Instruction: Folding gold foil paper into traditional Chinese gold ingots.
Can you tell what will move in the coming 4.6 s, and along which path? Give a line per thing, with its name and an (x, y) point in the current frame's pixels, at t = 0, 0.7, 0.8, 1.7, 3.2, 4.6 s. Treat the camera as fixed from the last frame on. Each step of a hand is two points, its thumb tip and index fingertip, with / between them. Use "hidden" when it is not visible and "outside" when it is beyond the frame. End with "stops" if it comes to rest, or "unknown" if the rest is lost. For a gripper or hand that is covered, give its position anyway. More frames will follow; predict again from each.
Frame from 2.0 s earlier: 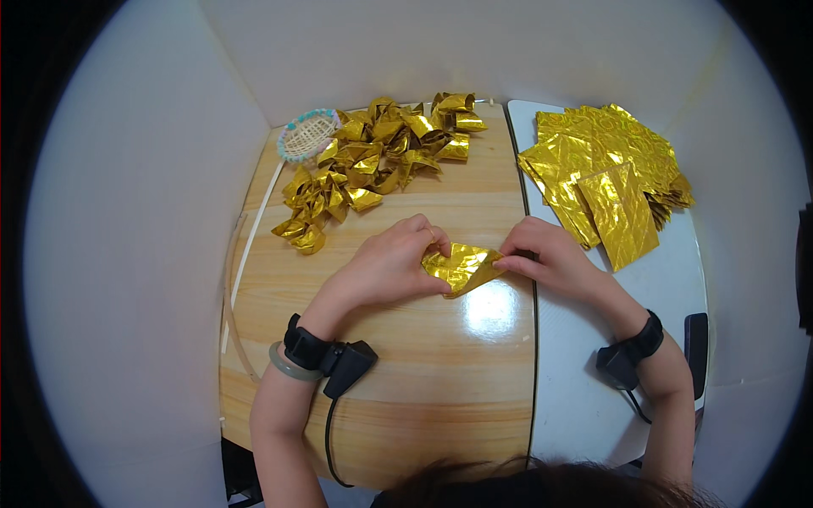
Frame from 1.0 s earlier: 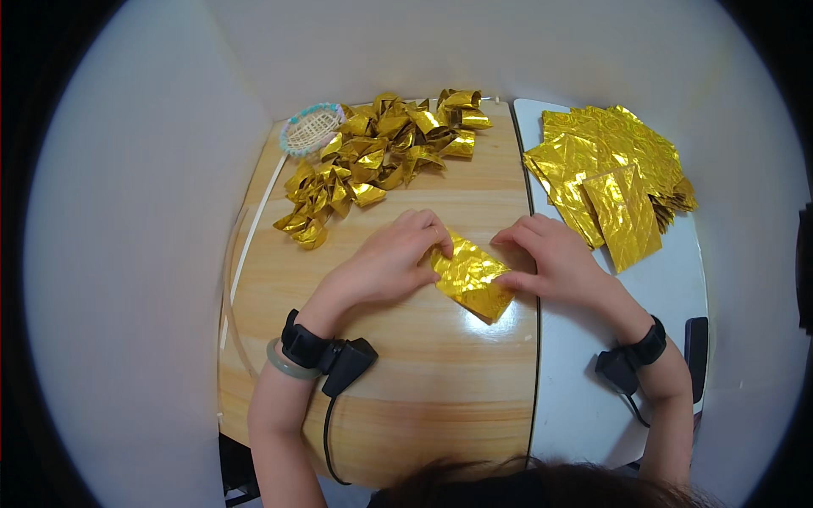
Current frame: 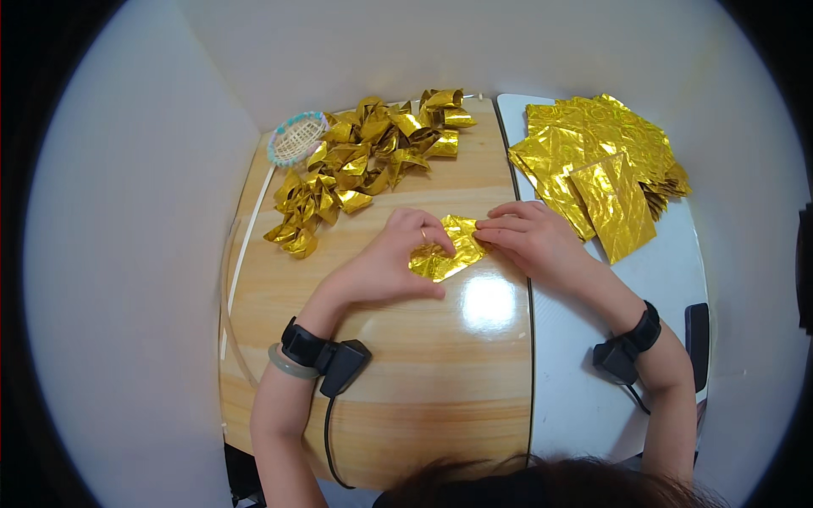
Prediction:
left hand: (442, 277)/(446, 246) (425, 262)/(425, 252) (425, 255)/(421, 246) (432, 261)/(423, 234) (440, 257)/(434, 243) (433, 251)/(441, 235)
right hand: (500, 249)/(484, 235) (496, 266)/(478, 250) (492, 270)/(477, 250) (490, 257)/(477, 225) (487, 251)/(491, 236) (489, 250)/(482, 232)

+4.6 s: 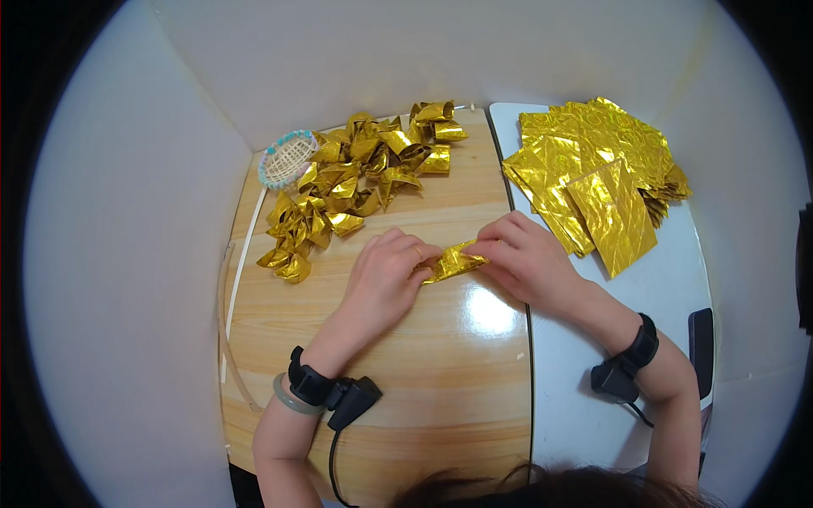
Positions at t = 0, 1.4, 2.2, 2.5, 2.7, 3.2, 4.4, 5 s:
folded gold foil paper: (453, 263) (460, 273) (444, 287) (449, 291) (445, 286) (448, 284) (457, 265) (446, 260)
left hand: (426, 272)/(434, 255) (405, 295)/(451, 281) (402, 299)/(449, 291) (409, 300)/(449, 281) (424, 299)/(445, 267) (428, 297)/(431, 271) (424, 251)/(430, 234) (446, 271)/(455, 243)
right hand: (483, 269)/(475, 251) (502, 264)/(487, 246) (476, 302)/(469, 292) (465, 290)/(469, 282) (468, 286)/(468, 276) (476, 268)/(471, 245) (487, 277)/(482, 261) (487, 310)/(465, 290)

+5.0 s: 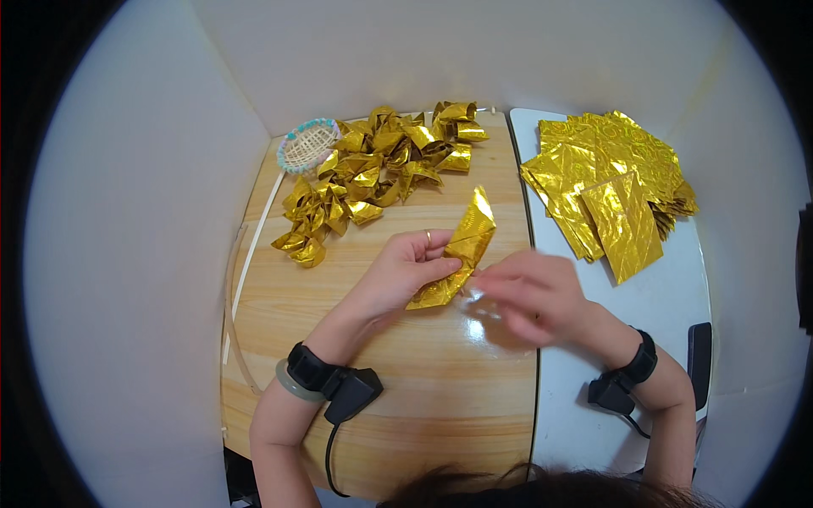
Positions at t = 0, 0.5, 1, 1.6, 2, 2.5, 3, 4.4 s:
folded gold foil paper: (462, 254) (478, 264) (471, 276) (457, 269) stops
left hand: (462, 264)/(472, 239) (462, 280)/(475, 249) (469, 276)/(473, 265) (452, 258)/(445, 250) (452, 281)/(454, 271) (450, 282)/(454, 271) (451, 290)/(450, 262) (434, 268)/(447, 251)
right hand: (499, 306)/(481, 283) (497, 263)/(502, 209) (490, 274)/(491, 219) (480, 321)/(468, 295) (485, 325)/(473, 299) (503, 312)/(482, 298) (489, 312)/(474, 292) (481, 307)/(473, 280)

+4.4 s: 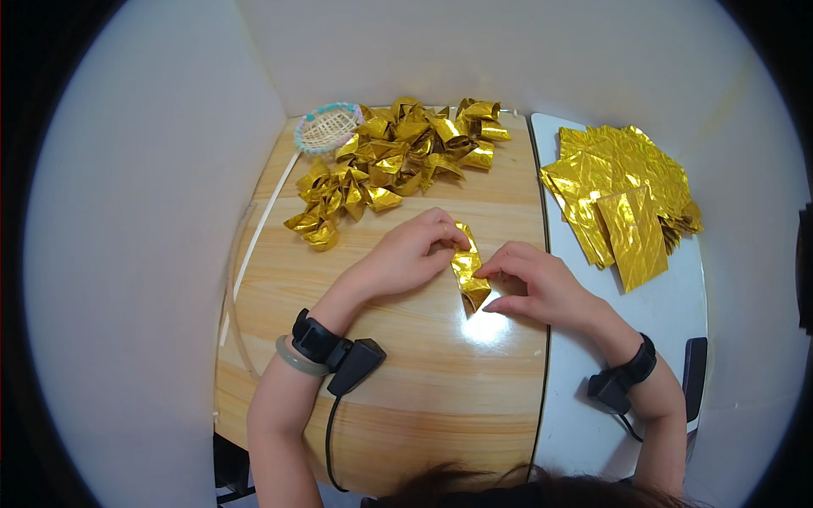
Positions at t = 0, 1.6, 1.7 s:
left hand: (447, 262)/(461, 246) (457, 282)/(469, 275) (457, 282)/(469, 275)
right hand: (492, 304)/(486, 277) (495, 281)/(500, 261) (495, 278)/(500, 257)

